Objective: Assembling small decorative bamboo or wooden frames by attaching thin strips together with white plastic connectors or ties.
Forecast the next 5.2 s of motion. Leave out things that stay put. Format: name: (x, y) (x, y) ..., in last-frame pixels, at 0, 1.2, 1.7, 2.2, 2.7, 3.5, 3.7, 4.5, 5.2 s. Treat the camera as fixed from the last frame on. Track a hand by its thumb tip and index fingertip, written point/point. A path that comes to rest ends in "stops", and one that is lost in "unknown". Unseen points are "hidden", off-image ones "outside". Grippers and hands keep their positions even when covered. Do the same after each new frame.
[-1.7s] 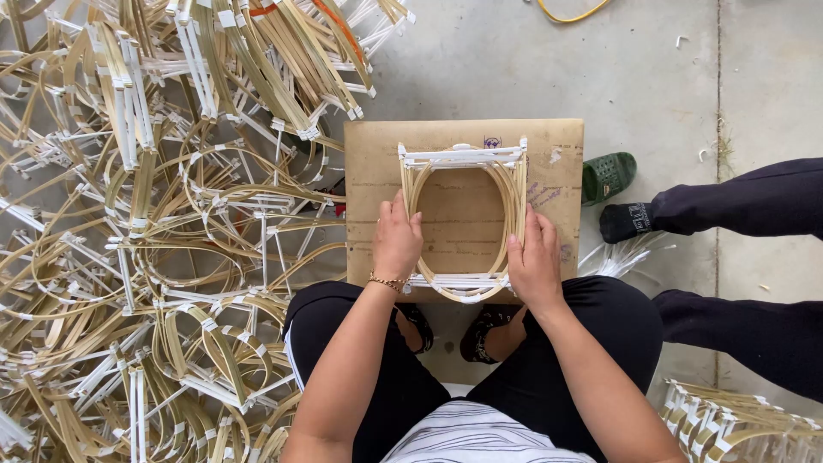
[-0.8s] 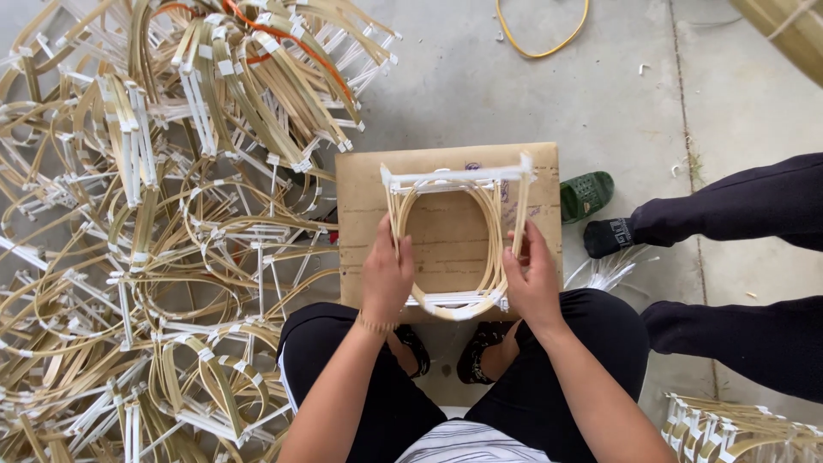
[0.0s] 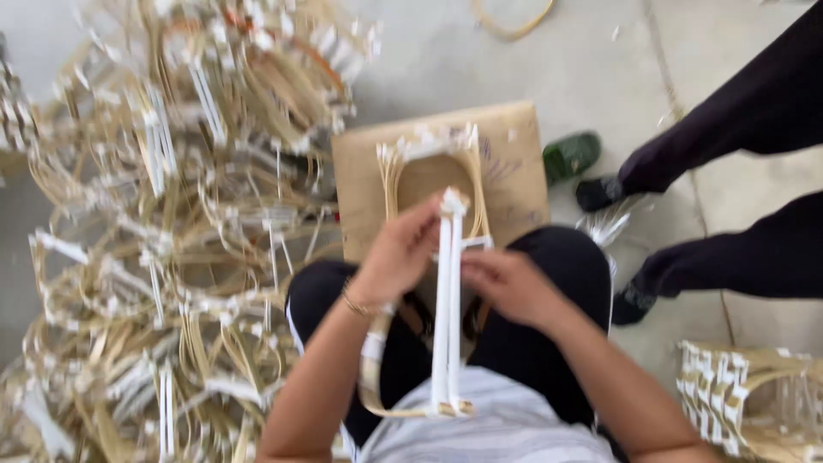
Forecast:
U-shaped bamboo frame with white crossbars: (418, 315) (413, 338) (404, 350) (397, 368) stops
left hand: (443, 230)/(452, 196) (418, 288)/(427, 254) (417, 282)/(425, 257) (428, 311)/(446, 297) (424, 309)/(433, 297) (454, 311)/(459, 292) (448, 314)/(445, 300) (439, 308)/(450, 294) (441, 309)/(449, 296)
right hand: (467, 275)/(455, 260) (432, 274)/(449, 230) (435, 285)/(435, 240) (463, 302)/(453, 291) (528, 310)/(555, 287) (450, 287)/(447, 283) (470, 239)/(467, 248) (450, 332)/(470, 340) (449, 334)/(464, 340)

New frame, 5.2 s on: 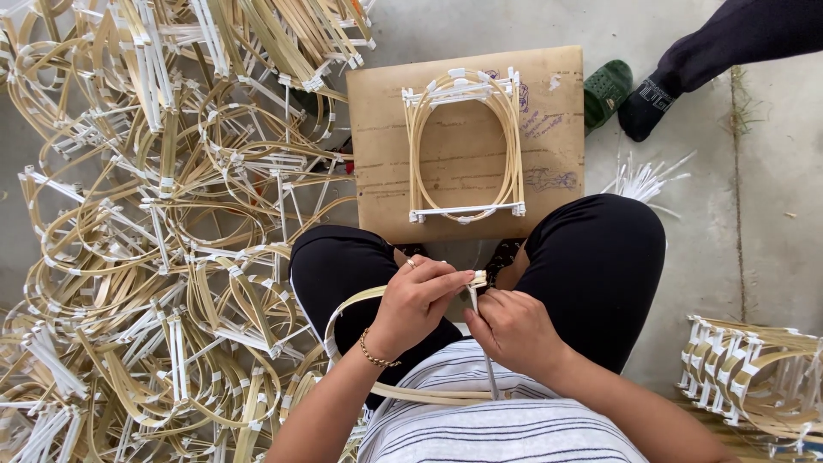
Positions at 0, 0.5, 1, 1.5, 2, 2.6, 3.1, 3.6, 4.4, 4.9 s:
U-shaped bamboo frame with white crossbars: (414, 343) (413, 354) (425, 361) (419, 339) (418, 341) (417, 337) (419, 337) (411, 351) (411, 345) (416, 342)
left hand: (460, 288)/(470, 274) (478, 325)/(482, 316) (501, 371)/(503, 352) (484, 305)/(483, 297) (467, 308)/(482, 304) (483, 307)/(486, 292) (487, 301)/(487, 295) (475, 322)/(462, 317) (481, 308)/(475, 302) (480, 313)/(474, 307)
right hand: (466, 313)/(482, 319) (501, 329)/(505, 326) (507, 336)/(467, 330) (488, 290)/(451, 260) (483, 287)/(465, 280) (531, 296)/(522, 275) (504, 290)/(505, 302) (537, 267)/(511, 258) (495, 292)/(477, 273) (496, 305)/(485, 290)

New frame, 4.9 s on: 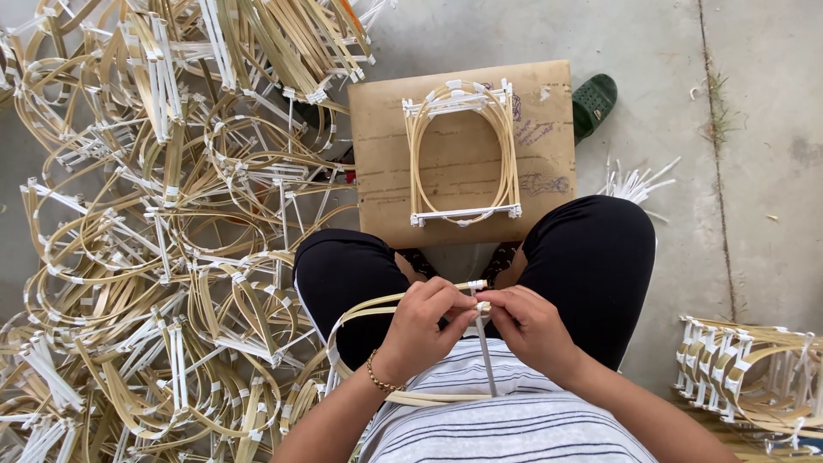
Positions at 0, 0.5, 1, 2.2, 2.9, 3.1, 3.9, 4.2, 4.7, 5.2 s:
left hand: (476, 317)/(470, 311) (480, 310)/(474, 305) (461, 305)/(462, 295) (457, 311)/(475, 297) (485, 312)/(473, 305) (478, 308)/(466, 300) (475, 310)/(473, 308) (472, 308)/(476, 303) (468, 317)/(482, 313) (463, 293)/(469, 276)
right hand: (491, 311)/(480, 296) (494, 322)/(485, 312) (482, 322)/(488, 293) (500, 303)/(517, 323) (497, 294)/(511, 288) (494, 311)/(501, 299) (484, 296)/(480, 289) (488, 303)/(490, 301) (468, 264)/(472, 266) (466, 296)/(475, 289)

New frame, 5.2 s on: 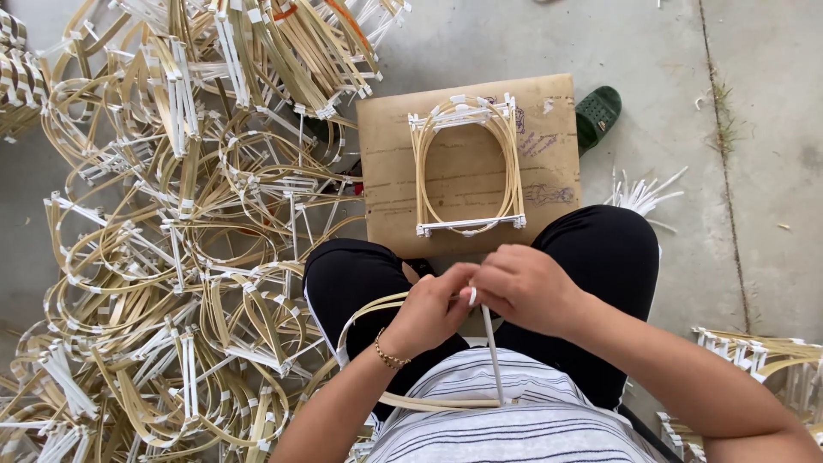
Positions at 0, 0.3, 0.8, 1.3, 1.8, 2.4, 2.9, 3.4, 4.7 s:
U-shaped bamboo frame with white crossbars: (420, 349) (414, 349) (421, 345) (425, 337) stops
left hand: (472, 292)/(478, 276) (467, 295)/(479, 280) (478, 311)/(472, 311) (494, 311)/(482, 306) (493, 311)/(481, 303) (484, 297)/(490, 294) (487, 293)/(489, 293) (496, 298)/(486, 297) (478, 291)/(496, 279)
right hand: (474, 295)/(484, 288) (488, 331)/(485, 313) (498, 295)/(486, 288) (498, 291)/(486, 290) (504, 291)/(494, 297) (506, 299)/(502, 291) (499, 294)/(500, 289) (512, 287)/(505, 282) (491, 293)/(478, 287)

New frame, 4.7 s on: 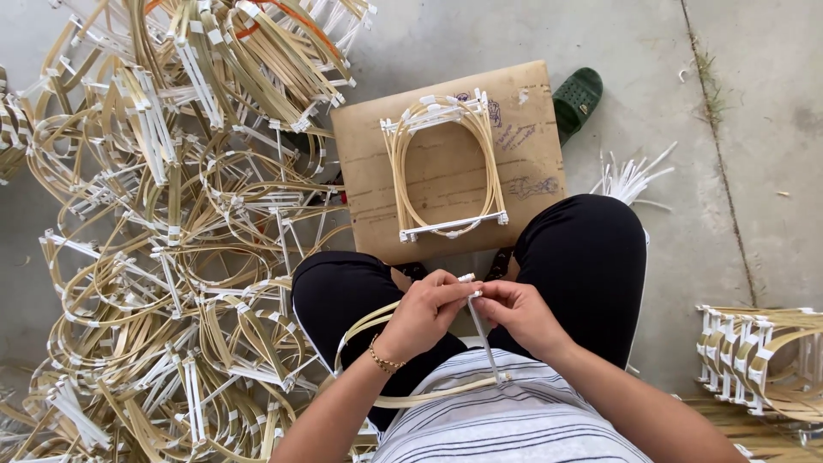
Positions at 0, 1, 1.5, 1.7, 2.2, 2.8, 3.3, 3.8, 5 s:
left hand: (463, 300)/(480, 287) (460, 290)/(472, 276) (455, 291)/(468, 279) (456, 290)/(468, 278) (459, 301)/(475, 288) (477, 296)/(468, 292) (480, 311)/(477, 302) (480, 321)/(475, 313) (484, 324)/(482, 314)
right hand: (479, 300)/(467, 294) (469, 290)/(467, 283) (476, 280)/(465, 276) (471, 287)/(462, 285) (474, 294)/(476, 302) (473, 295)/(465, 287) (478, 303)/(466, 305) (477, 312)/(459, 305) (479, 305)/(480, 315)

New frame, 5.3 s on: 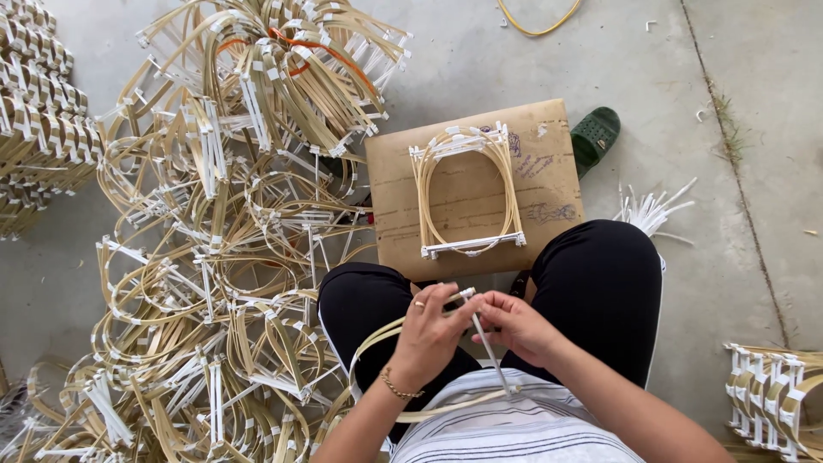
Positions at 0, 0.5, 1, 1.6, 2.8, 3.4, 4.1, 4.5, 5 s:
U-shaped bamboo frame with white crossbars: (430, 358) (423, 357) (422, 358) (435, 249) (450, 270) (448, 278) (470, 249) (471, 243) (454, 244)
left hand: (461, 318)/(478, 297) (438, 303)/(442, 282) (434, 307)/(444, 286) (374, 219)/(372, 206) (385, 230)/(394, 213) (389, 233)/(392, 207) (428, 248)/(434, 228) (443, 254)/(448, 252) (453, 256)/(459, 260)
right hand: (481, 304)/(477, 311) (469, 330)/(468, 288) (468, 332)/(466, 289) (497, 260)/(486, 230) (501, 317)/(497, 287) (498, 331)/(494, 302) (518, 314)/(518, 280) (520, 314)/(521, 279) (457, 288)/(460, 274)

